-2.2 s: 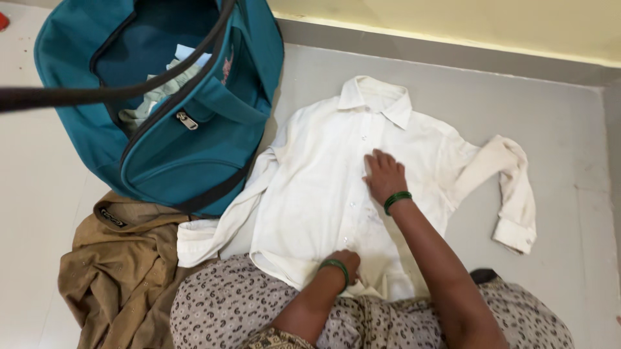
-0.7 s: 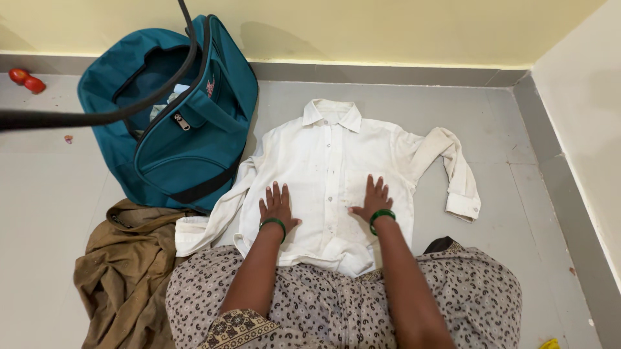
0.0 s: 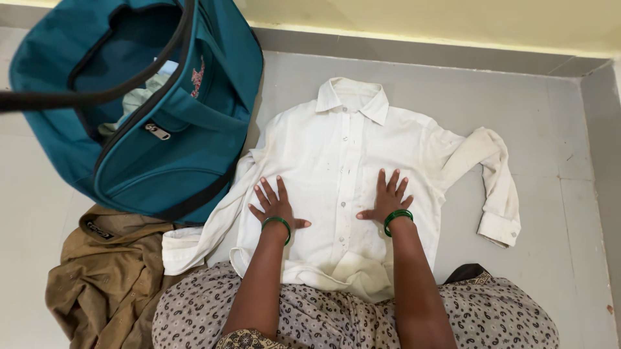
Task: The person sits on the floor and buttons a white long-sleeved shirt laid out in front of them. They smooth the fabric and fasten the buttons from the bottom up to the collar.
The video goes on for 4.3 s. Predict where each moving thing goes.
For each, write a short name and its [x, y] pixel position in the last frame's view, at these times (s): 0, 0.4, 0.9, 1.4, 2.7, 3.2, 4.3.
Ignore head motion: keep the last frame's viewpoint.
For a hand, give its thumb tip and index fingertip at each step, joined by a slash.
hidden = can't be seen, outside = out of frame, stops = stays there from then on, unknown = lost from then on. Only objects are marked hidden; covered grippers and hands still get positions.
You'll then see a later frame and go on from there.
left hand: [310, 227]/[275, 177] [311, 228]/[278, 178] [333, 207]/[316, 169] [329, 187]/[315, 161] [330, 196]/[329, 182] [343, 213]/[333, 211] [339, 198]/[339, 196]
right hand: [357, 220]/[385, 170] [358, 219]/[386, 171] [358, 245]/[380, 193] [356, 185]/[374, 162] [357, 185]/[362, 178] [349, 203]/[351, 204] [350, 200]/[353, 198]

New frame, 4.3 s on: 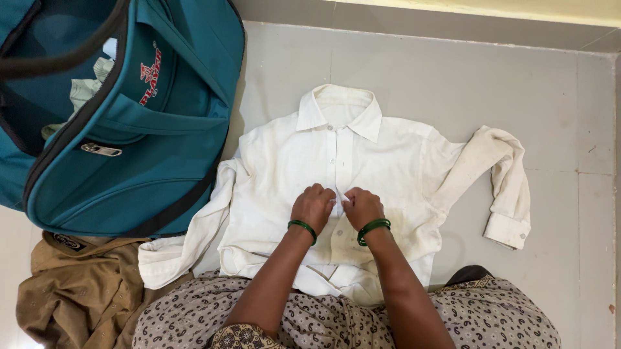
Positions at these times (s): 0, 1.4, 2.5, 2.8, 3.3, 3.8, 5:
left hand: [332, 202]/[331, 199] [331, 198]/[332, 198] [333, 189]/[332, 197] [340, 197]/[330, 196] [330, 196]/[324, 189] [329, 197]/[320, 188] [324, 199]/[314, 172]
right hand: [344, 202]/[347, 199] [336, 201]/[343, 198] [340, 200]/[339, 202] [338, 199]/[340, 201] [336, 201]/[339, 202] [337, 202]/[338, 201] [359, 186]/[372, 168]

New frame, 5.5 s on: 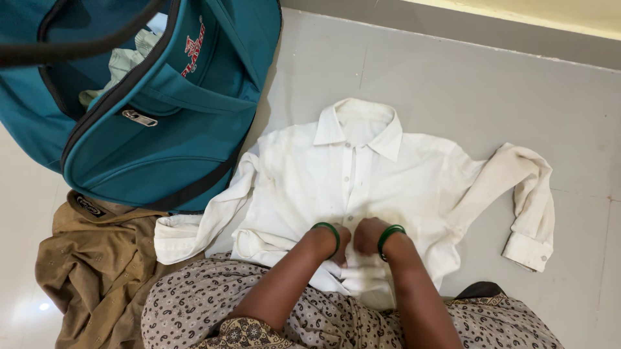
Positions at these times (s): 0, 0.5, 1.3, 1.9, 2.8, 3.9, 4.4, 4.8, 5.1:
left hand: [342, 267]/[336, 249] [345, 194]/[347, 178] [348, 195]/[345, 189] [350, 191]/[348, 188] [347, 181]/[347, 178] [348, 186]/[350, 181] [352, 184]/[348, 182] [347, 184]/[340, 179] [345, 184]/[333, 178]
right hand: [364, 247]/[365, 249] [358, 198]/[356, 199] [365, 203]/[365, 188] [360, 191]/[368, 191] [368, 187]/[368, 179] [360, 187]/[360, 179] [353, 188]/[355, 183] stops

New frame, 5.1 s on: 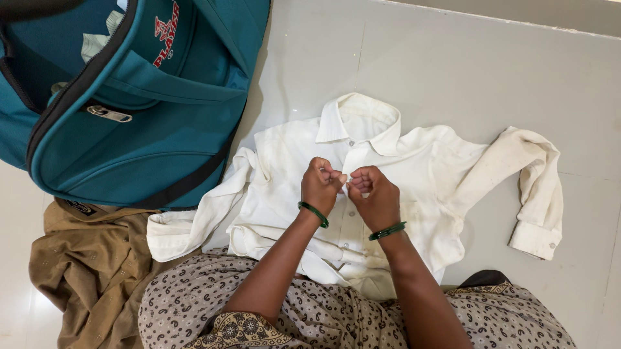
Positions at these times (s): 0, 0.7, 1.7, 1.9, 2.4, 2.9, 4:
white long-sleeved shirt: [350, 211] [345, 212] [350, 195] [351, 193] [350, 195] [351, 216] [349, 217]
left hand: [344, 176]/[332, 170] [344, 177]/[343, 184] [308, 170]/[270, 133] [310, 169]/[273, 135] [339, 200]/[330, 149] [341, 178]/[356, 157] [329, 179]/[336, 175]
right hand: [349, 184]/[355, 176] [349, 186]/[349, 180] [385, 188]/[421, 155] [385, 186]/[422, 156] [357, 199]/[359, 172] [360, 196]/[361, 189] [367, 165]/[381, 155]

